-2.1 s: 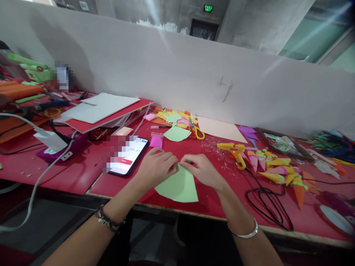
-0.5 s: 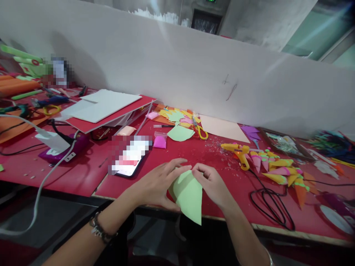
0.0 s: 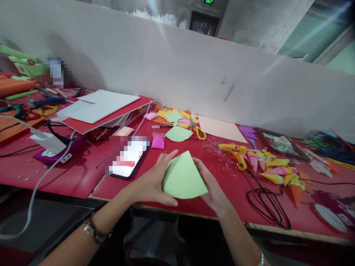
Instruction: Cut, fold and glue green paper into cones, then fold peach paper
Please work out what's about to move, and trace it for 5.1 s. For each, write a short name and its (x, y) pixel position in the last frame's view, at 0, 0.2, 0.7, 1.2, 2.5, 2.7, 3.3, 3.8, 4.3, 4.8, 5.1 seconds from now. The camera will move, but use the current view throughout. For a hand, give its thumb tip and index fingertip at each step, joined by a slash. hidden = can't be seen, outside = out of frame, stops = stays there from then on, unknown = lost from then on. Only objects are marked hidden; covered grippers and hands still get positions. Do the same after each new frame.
green paper sheet for cone: (185, 179) (177, 166) (185, 170) (185, 168) (183, 181) (178, 185) (179, 185) (175, 196) (171, 191) (178, 190) (178, 191)
green paper quarter circle: hidden hidden hidden hidden (197, 177) (197, 180) (212, 191) (197, 151) (188, 152) stops
left hand: (177, 205)/(177, 152) (178, 193)/(171, 145) (183, 190)/(182, 153) unknown
right hand: (202, 170)/(190, 161) (200, 189)/(189, 160) (188, 182)/(191, 161) (205, 165)/(201, 162) (202, 178)/(207, 165) (205, 181)/(209, 167) (221, 187)/(228, 174) (203, 154)/(205, 148) (195, 180)/(184, 166) (178, 214)/(176, 195) (186, 210)/(182, 199)

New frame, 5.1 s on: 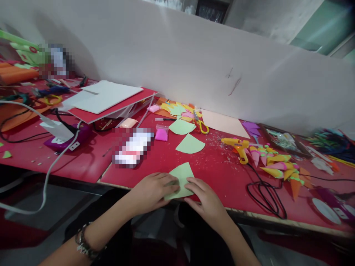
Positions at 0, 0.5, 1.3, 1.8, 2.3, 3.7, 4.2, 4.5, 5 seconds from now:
left hand: (172, 197)/(182, 189) (181, 188)/(183, 185) (180, 185)/(180, 186) (177, 181)/(168, 185) (170, 178)/(163, 182) (169, 209)/(181, 184) (165, 207)/(179, 184) (155, 199)/(166, 183) (180, 215)/(188, 187)
right hand: (188, 197)/(184, 188) (201, 190)/(198, 192) (203, 188)/(199, 186) (196, 185)/(197, 189) (195, 184)/(197, 189) (207, 189)/(203, 184) (194, 200)/(183, 184) (192, 203)/(184, 186) (191, 207)/(187, 190)

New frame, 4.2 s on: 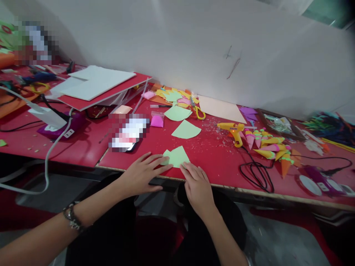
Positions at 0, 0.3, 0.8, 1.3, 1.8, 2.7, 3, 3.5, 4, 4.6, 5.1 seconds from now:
green paper sheet for cone: (177, 157) (175, 158) (181, 165) (183, 171) (182, 167) (186, 160) (189, 158) (189, 158) (187, 159) stops
left hand: (162, 186)/(174, 166) (152, 179)/(162, 165) (175, 192)/(182, 168) (172, 178)/(175, 175) (173, 172)/(165, 173) (175, 167)/(185, 163) (177, 166)/(189, 158) (176, 166)/(188, 154) (175, 165)/(184, 150) (173, 166)/(182, 149) (171, 167)/(181, 148)
right hand: (189, 179)/(179, 166) (187, 181)/(180, 167) (186, 185)/(182, 171) (187, 181)/(181, 173) (184, 170)/(190, 175) (190, 161)/(191, 161) (192, 170)/(187, 160) (184, 181)/(180, 165) (194, 176)/(189, 163) (204, 174)/(198, 164) (188, 165)/(189, 153)

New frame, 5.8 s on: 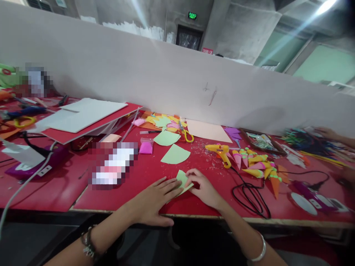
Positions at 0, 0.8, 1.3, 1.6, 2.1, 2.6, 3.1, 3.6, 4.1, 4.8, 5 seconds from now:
green paper sheet for cone: (183, 182) (182, 169) (182, 166) (182, 166) (181, 165) (180, 163) (182, 165) stops
yellow hot glue gun: (221, 151) (219, 150) (218, 145) (209, 152) (203, 158) (207, 154) (205, 159) (201, 162) stops
left hand: (173, 227)/(185, 190) (183, 185)/(185, 169) (179, 181)/(184, 161) (178, 180)/(184, 162) (178, 175)/(181, 156) (135, 159)/(135, 142) (175, 182)/(182, 170) stops
right hand: (189, 187)/(185, 188) (221, 157)/(221, 152) (216, 150)/(219, 148) (205, 161)/(211, 155) (204, 167)/(208, 163) (206, 162)/(210, 160) (206, 166)/(209, 163) (205, 168)/(208, 167) (205, 169)/(207, 166) stops

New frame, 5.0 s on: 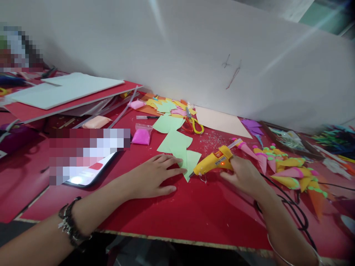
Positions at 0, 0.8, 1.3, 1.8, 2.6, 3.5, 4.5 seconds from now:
green paper sheet for cone: (189, 163) (188, 163) (188, 163) (187, 163) (185, 162) (180, 151) (189, 150)
yellow hot glue gun: (216, 160) (221, 154) (224, 151) (225, 150) (236, 146) stops
left hand: (176, 188)/(188, 172) (175, 188)/(188, 171) (176, 189)/(188, 171) (175, 188)/(189, 171) (178, 160)/(173, 154) (168, 141)/(169, 136) (180, 133)/(186, 144)
right hand: (223, 169)/(226, 168) (228, 163)/(229, 162) (231, 159)/(231, 158) (232, 158)/(232, 156) (231, 152)/(240, 144) (203, 150)/(199, 152) (190, 152)/(189, 151)

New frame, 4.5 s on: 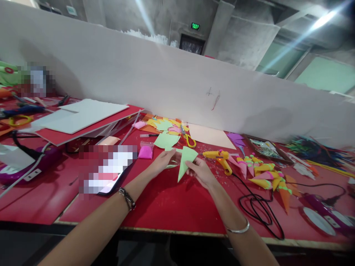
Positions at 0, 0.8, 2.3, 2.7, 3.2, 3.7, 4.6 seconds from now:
green paper sheet for cone: (185, 161) (187, 157) (181, 160) (180, 159) (180, 165) (172, 173) (174, 180)
left hand: (178, 149)/(183, 157) (177, 155)/(177, 161) (166, 152)/(165, 156) (168, 154)/(170, 159) (178, 164)/(174, 171) (173, 159)/(170, 168) (177, 163)/(172, 173)
right hand: (186, 162)/(185, 161) (187, 159)/(185, 162) (182, 162)/(180, 168) (182, 163)/(180, 167) (183, 162)/(181, 163) (176, 173)/(179, 180) (177, 172)/(180, 178)

